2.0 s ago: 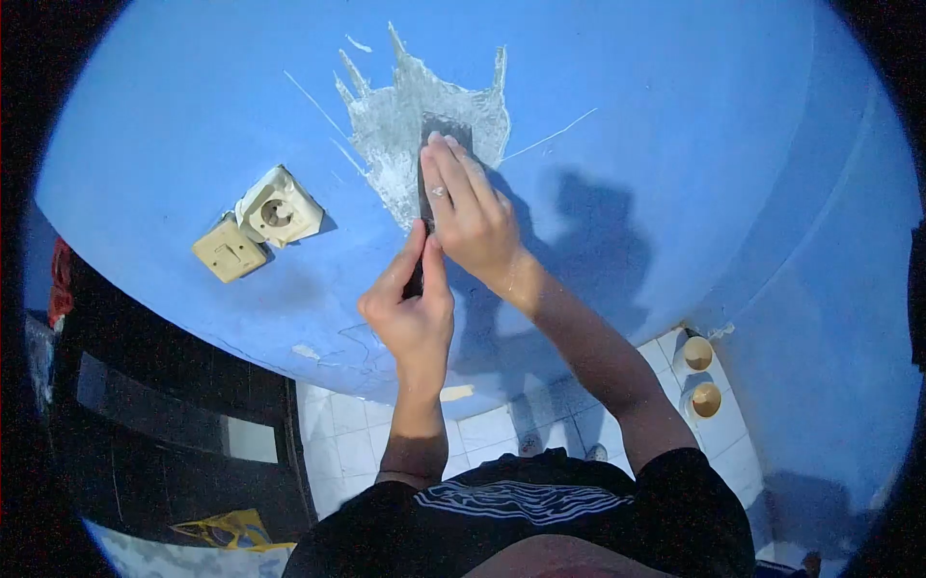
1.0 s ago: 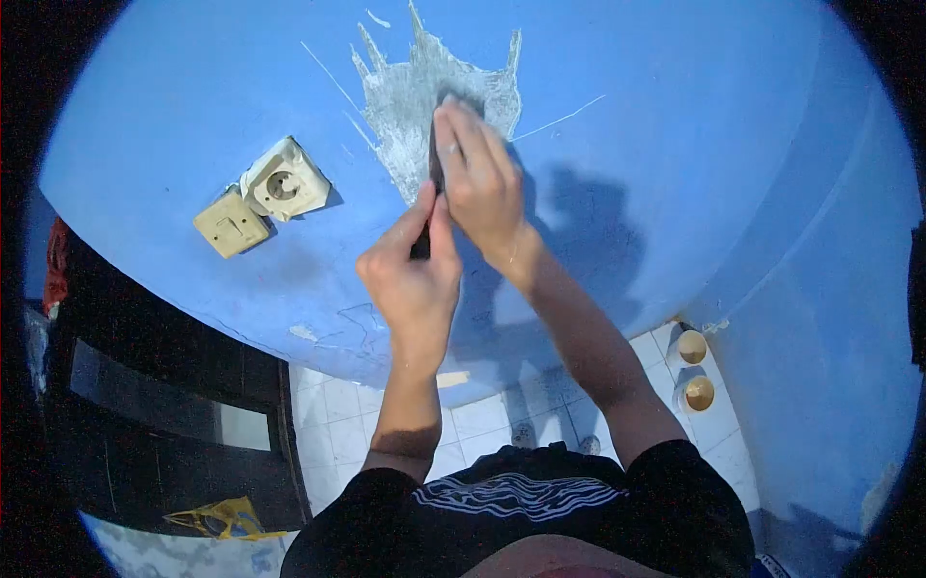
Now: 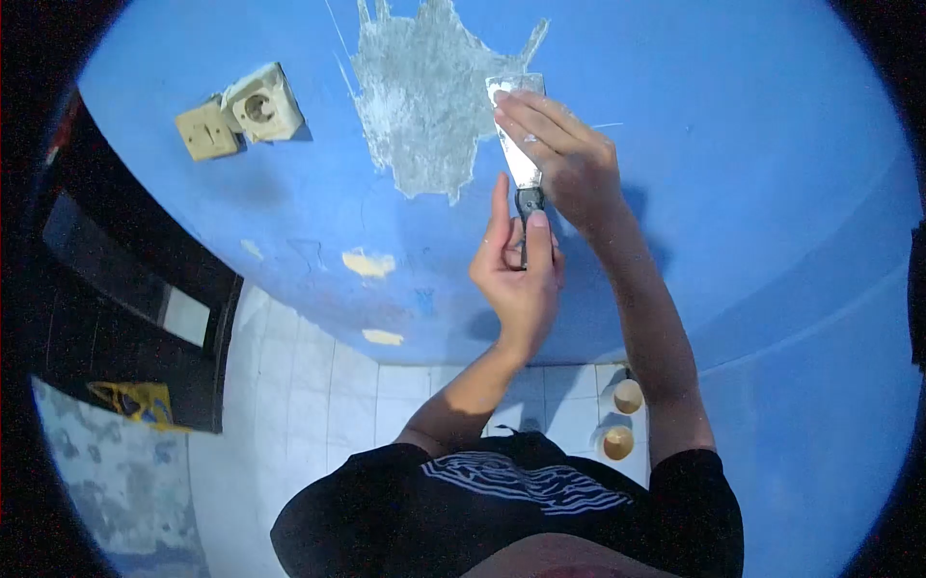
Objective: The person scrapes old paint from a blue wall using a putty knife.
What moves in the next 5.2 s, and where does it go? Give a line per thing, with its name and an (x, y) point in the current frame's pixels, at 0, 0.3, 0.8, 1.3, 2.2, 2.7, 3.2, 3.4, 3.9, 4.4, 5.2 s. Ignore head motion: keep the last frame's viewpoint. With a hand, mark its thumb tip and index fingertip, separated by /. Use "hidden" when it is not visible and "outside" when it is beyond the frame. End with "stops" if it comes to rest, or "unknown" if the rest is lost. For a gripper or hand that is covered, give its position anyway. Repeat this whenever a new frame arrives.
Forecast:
putty knife with black handle: (527, 168) (561, 163) (586, 139) (608, 146) (603, 141) (581, 126) (585, 142) (541, 97) (583, 152) (575, 131) (585, 137)
left hand: (539, 210)/(507, 168) (584, 207)/(543, 167) (620, 182)/(571, 149) (638, 174)/(585, 140) (631, 171)/(578, 141) (615, 167)/(565, 138) (611, 174)/(563, 143) (578, 132)/(525, 102) (613, 185)/(563, 151) (613, 172)/(561, 136) (618, 169)/(565, 137)
right hand: (524, 133)/(502, 106) (550, 132)/(525, 111) (574, 120)/(552, 96) (572, 112)/(549, 92) (562, 107)/(554, 92) (551, 98)/(541, 81) (569, 118)/(543, 92) (531, 83)/(495, 54) (560, 122)/(535, 101) (552, 109)/(526, 87) (548, 105)/(528, 88)

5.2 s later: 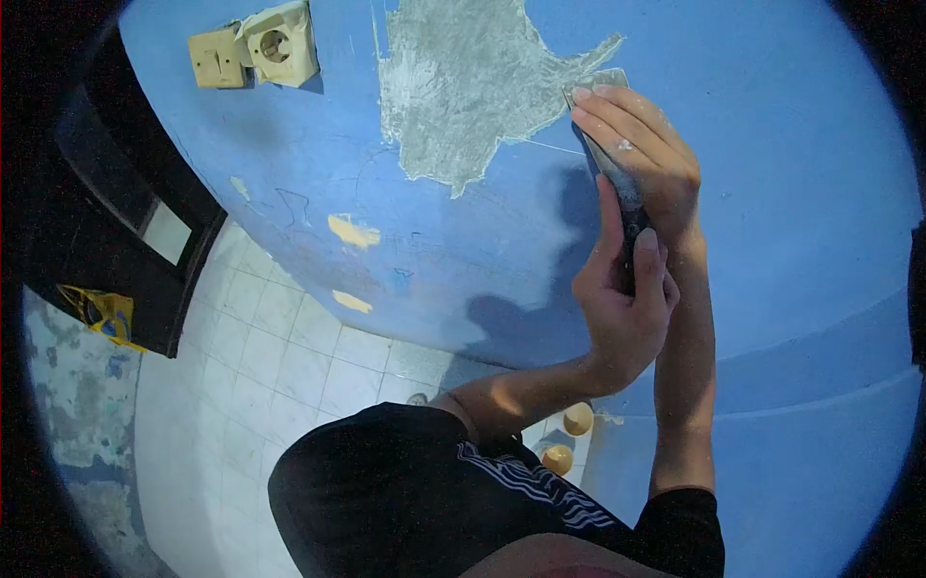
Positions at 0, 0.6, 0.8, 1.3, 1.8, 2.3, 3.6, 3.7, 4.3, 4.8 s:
putty knife with black handle: (622, 178) (623, 179) (619, 161) (601, 140) (613, 176) (622, 166) (625, 166) (627, 170) (635, 166) (614, 165)
left hand: (647, 225)/(600, 169) (642, 222)/(596, 167) (642, 221)/(598, 166) (624, 198)/(577, 144) (639, 230)/(592, 172) (646, 216)/(595, 159) (657, 221)/(604, 163) (655, 222)/(600, 166) (663, 218)/(605, 165) (641, 214)/(587, 160)
right hand: (594, 129)/(579, 104) (602, 134)/(583, 108) (601, 131)/(581, 102) (591, 117)/(569, 86) (590, 135)/(575, 112) (601, 127)/(584, 102) (601, 128)/(588, 103) (598, 134)/(589, 108) (605, 132)/(596, 108) (591, 113)/(586, 93)

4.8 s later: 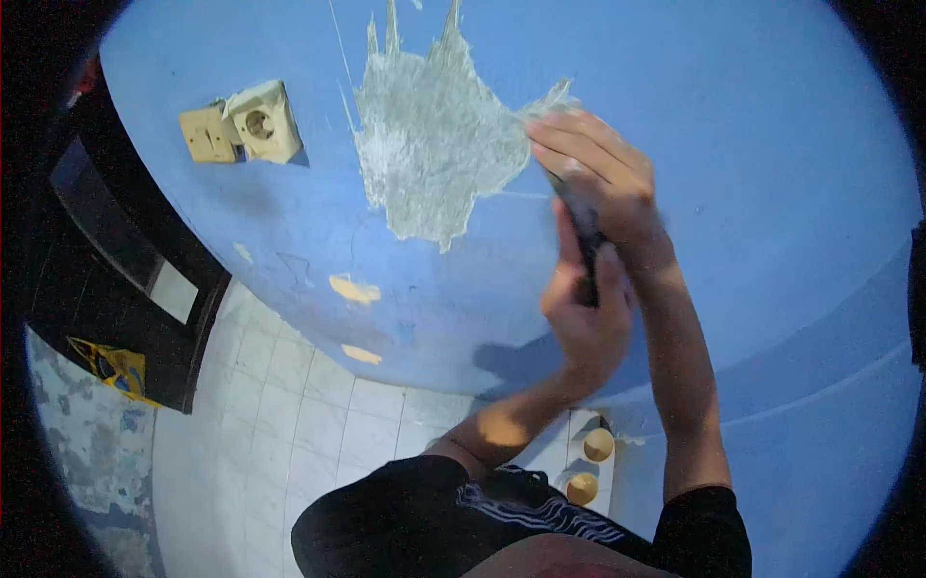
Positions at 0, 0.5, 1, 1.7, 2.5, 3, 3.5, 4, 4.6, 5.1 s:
putty knife with black handle: (579, 207) (570, 212) (560, 229) (470, 219) (486, 213) (484, 239) (513, 165) (476, 232) (507, 177) (481, 239)
left hand: (610, 249)/(556, 204) (596, 264)/(540, 213) (573, 282)/(535, 234) (454, 278)/(447, 241) (474, 270)/(461, 231) (480, 273)/(468, 231) (501, 220)/(482, 171) (467, 271)/(456, 230) (488, 232)/(477, 190) (474, 273)/(463, 232)
right hand: (550, 161)/(541, 143) (540, 178)/(533, 160) (554, 217)/(544, 187) (471, 228)/(469, 178) (490, 228)/(481, 172) (499, 218)/(491, 170) (522, 161)/(514, 111) (484, 219)/(478, 179) (515, 180)/(508, 129) (499, 200)/(499, 154)

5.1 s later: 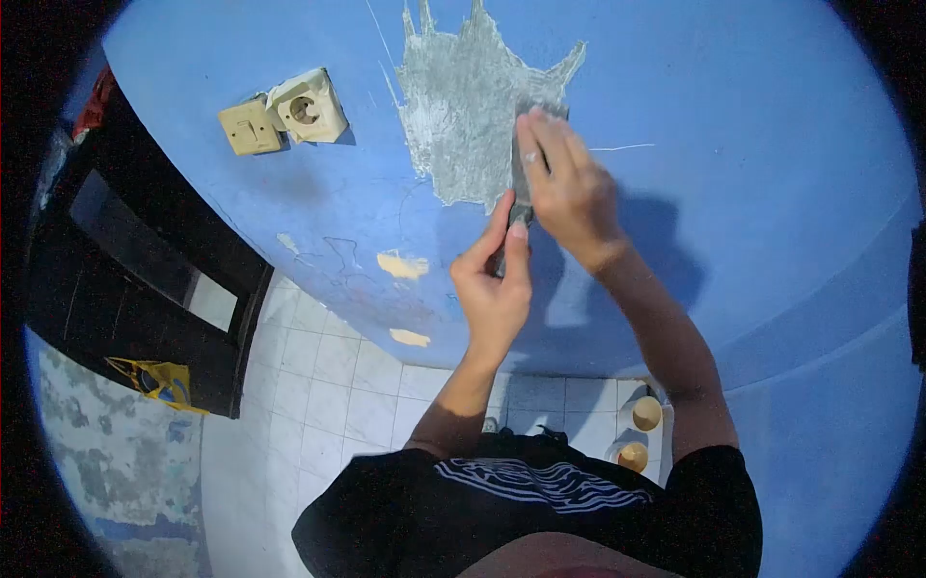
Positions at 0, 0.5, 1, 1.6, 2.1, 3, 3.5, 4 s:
putty knife with black handle: (527, 186) (541, 126) (529, 173) (529, 163) (526, 163) (529, 161) (531, 158) (524, 194)
left hand: (523, 218)/(509, 183) (536, 178)/(518, 143) (523, 216)/(508, 182) (523, 206)/(509, 174) (515, 203)/(504, 172) (523, 204)/(509, 170) (527, 206)/(513, 173) (519, 225)/(506, 194)
right hand: (538, 151)/(534, 110) (543, 115)/(537, 66) (536, 142)/(529, 103) (534, 133)/(527, 93) (529, 136)/(520, 93) (531, 129)/(519, 86) (535, 134)/(523, 92) (526, 156)/(514, 116)

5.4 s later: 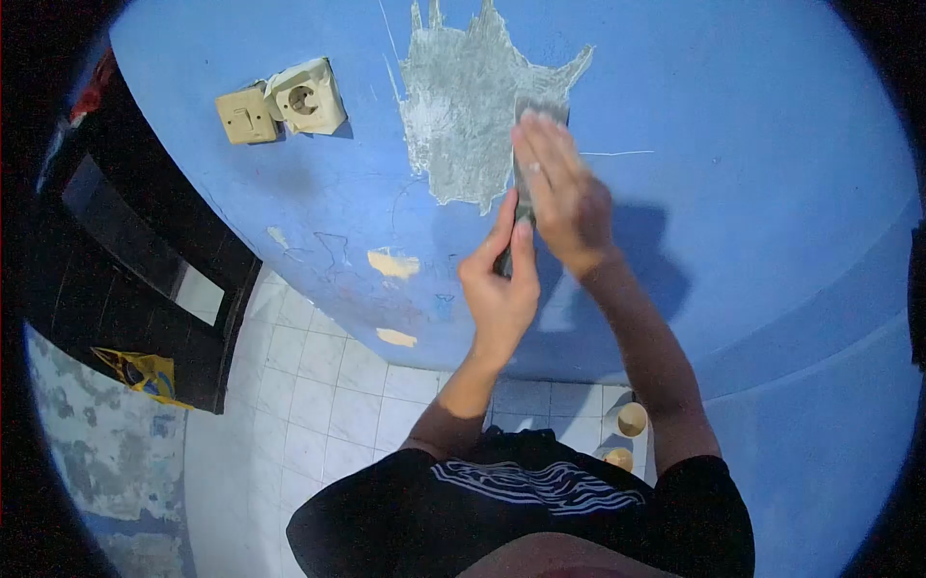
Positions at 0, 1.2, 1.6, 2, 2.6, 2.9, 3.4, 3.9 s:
putty knife with black handle: (527, 185) (531, 167) (534, 150) (517, 178) (519, 172) (514, 160) (453, 166) (458, 104)
left hand: (523, 220)/(508, 186) (522, 207)/(511, 171) (529, 194)/(515, 157) (513, 210)/(502, 175) (517, 205)/(506, 172) (498, 204)/(491, 169) (388, 188)/(412, 181) (368, 137)/(376, 161)
right hand: (531, 163)/(521, 120) (535, 151)/(521, 113) (543, 133)/(524, 98) (530, 139)/(511, 105) (537, 139)/(518, 107) (532, 138)/(514, 104) (440, 165)/(439, 146) (401, 108)/(447, 101)

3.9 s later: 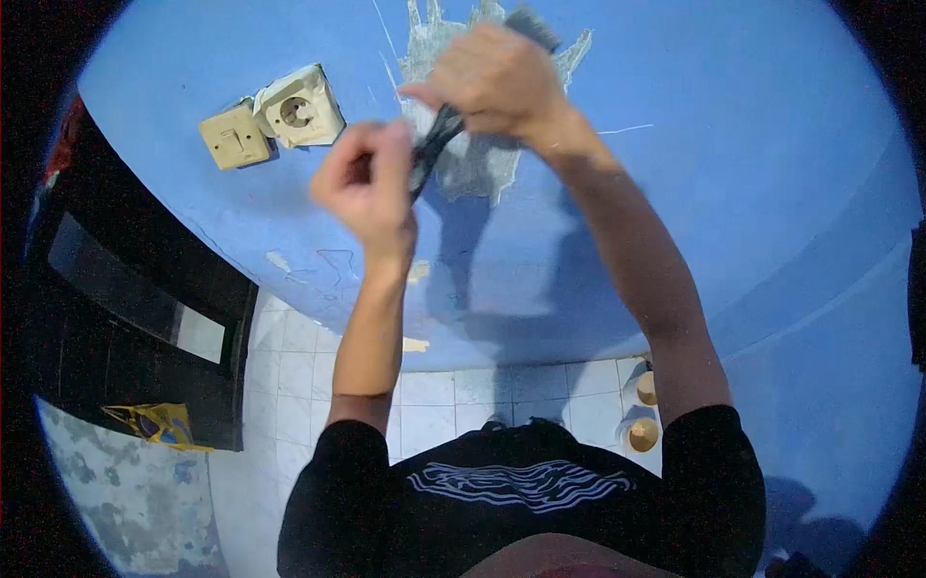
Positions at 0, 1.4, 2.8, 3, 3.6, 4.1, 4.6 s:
putty knife with black handle: (472, 97) (454, 127) (459, 296) (456, 304) (499, 253) (463, 250) (462, 234)
left hand: (388, 138)/(397, 162) (388, 180)/(393, 238) (443, 333)/(441, 310) (439, 334)/(443, 314) (479, 287)/(482, 259) (436, 290)/(443, 251) (439, 260)/(441, 232)
right hand: (408, 107)/(455, 95) (391, 130)/(448, 119) (435, 293)/(451, 292) (440, 303)/(433, 285) (522, 205)/(513, 221) (498, 206)/(490, 225) (507, 199)/(498, 220)

